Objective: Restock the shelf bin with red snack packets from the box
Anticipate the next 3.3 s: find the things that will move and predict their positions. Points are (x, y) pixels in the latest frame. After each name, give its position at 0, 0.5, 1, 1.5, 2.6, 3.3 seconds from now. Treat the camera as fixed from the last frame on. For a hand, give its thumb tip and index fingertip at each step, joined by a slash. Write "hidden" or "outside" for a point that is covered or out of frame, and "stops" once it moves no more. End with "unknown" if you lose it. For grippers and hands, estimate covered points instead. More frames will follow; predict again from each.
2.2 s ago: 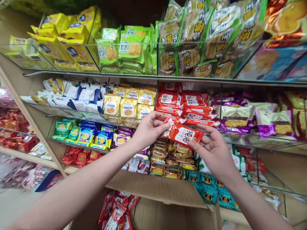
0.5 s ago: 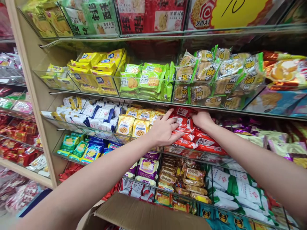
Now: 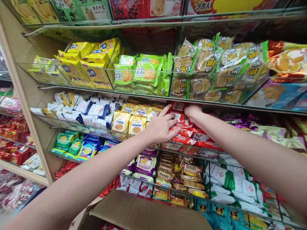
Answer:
left hand: (181, 130)/(179, 123) (180, 130)/(179, 123) (179, 130)/(179, 125) (178, 129)/(177, 125) (191, 137)/(186, 118) (188, 145)/(187, 124)

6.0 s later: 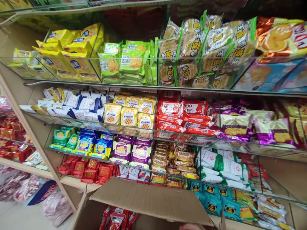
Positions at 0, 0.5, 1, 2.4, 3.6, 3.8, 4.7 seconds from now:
red snack packet: hidden (183, 197) (179, 195) (195, 108) hidden hidden hidden

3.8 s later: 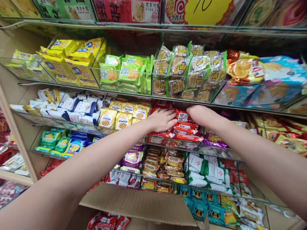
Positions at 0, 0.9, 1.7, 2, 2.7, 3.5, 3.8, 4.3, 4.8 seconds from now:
red snack packet: hidden hidden hidden hidden (148, 207) (161, 191) (199, 136) (188, 118) hidden
right hand: (191, 113)/(189, 116) (182, 128)/(181, 126) unknown

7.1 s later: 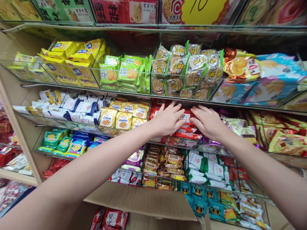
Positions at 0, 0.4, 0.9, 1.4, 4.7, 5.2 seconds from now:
red snack packet: hidden hidden hidden hidden (170, 200) (172, 193)
left hand: (188, 121)/(187, 111) (152, 144)/(157, 130) (150, 142)/(156, 127) (150, 140)/(156, 128) (169, 195)/(169, 187) (116, 64)/(122, 46)
right hand: (191, 119)/(189, 111) (187, 142)/(190, 127) (179, 149)/(188, 133) (160, 110)/(189, 77) (186, 196)/(184, 190) unknown

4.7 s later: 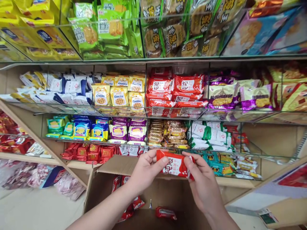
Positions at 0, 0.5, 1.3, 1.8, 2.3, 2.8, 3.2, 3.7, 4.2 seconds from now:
red snack packet: (173, 164) (174, 158) (175, 148) (172, 138) (192, 82) (156, 76) hidden hidden hidden
left hand: (171, 160)/(171, 154) outside (179, 142)/(175, 122) (173, 141)/(168, 118) (141, 118)/(146, 108) (140, 117)/(143, 104) stops

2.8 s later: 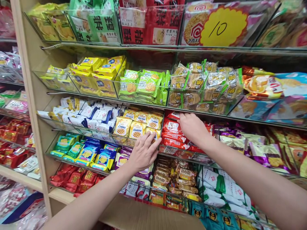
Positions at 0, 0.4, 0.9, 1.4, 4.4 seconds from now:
left hand: (155, 151)/(160, 139) (155, 152)/(161, 140) (155, 152)/(161, 140) (156, 152)/(161, 140) outside
right hand: (180, 120)/(181, 119) (177, 118)/(174, 117) (178, 120)/(177, 118) (175, 117)/(178, 124) outside

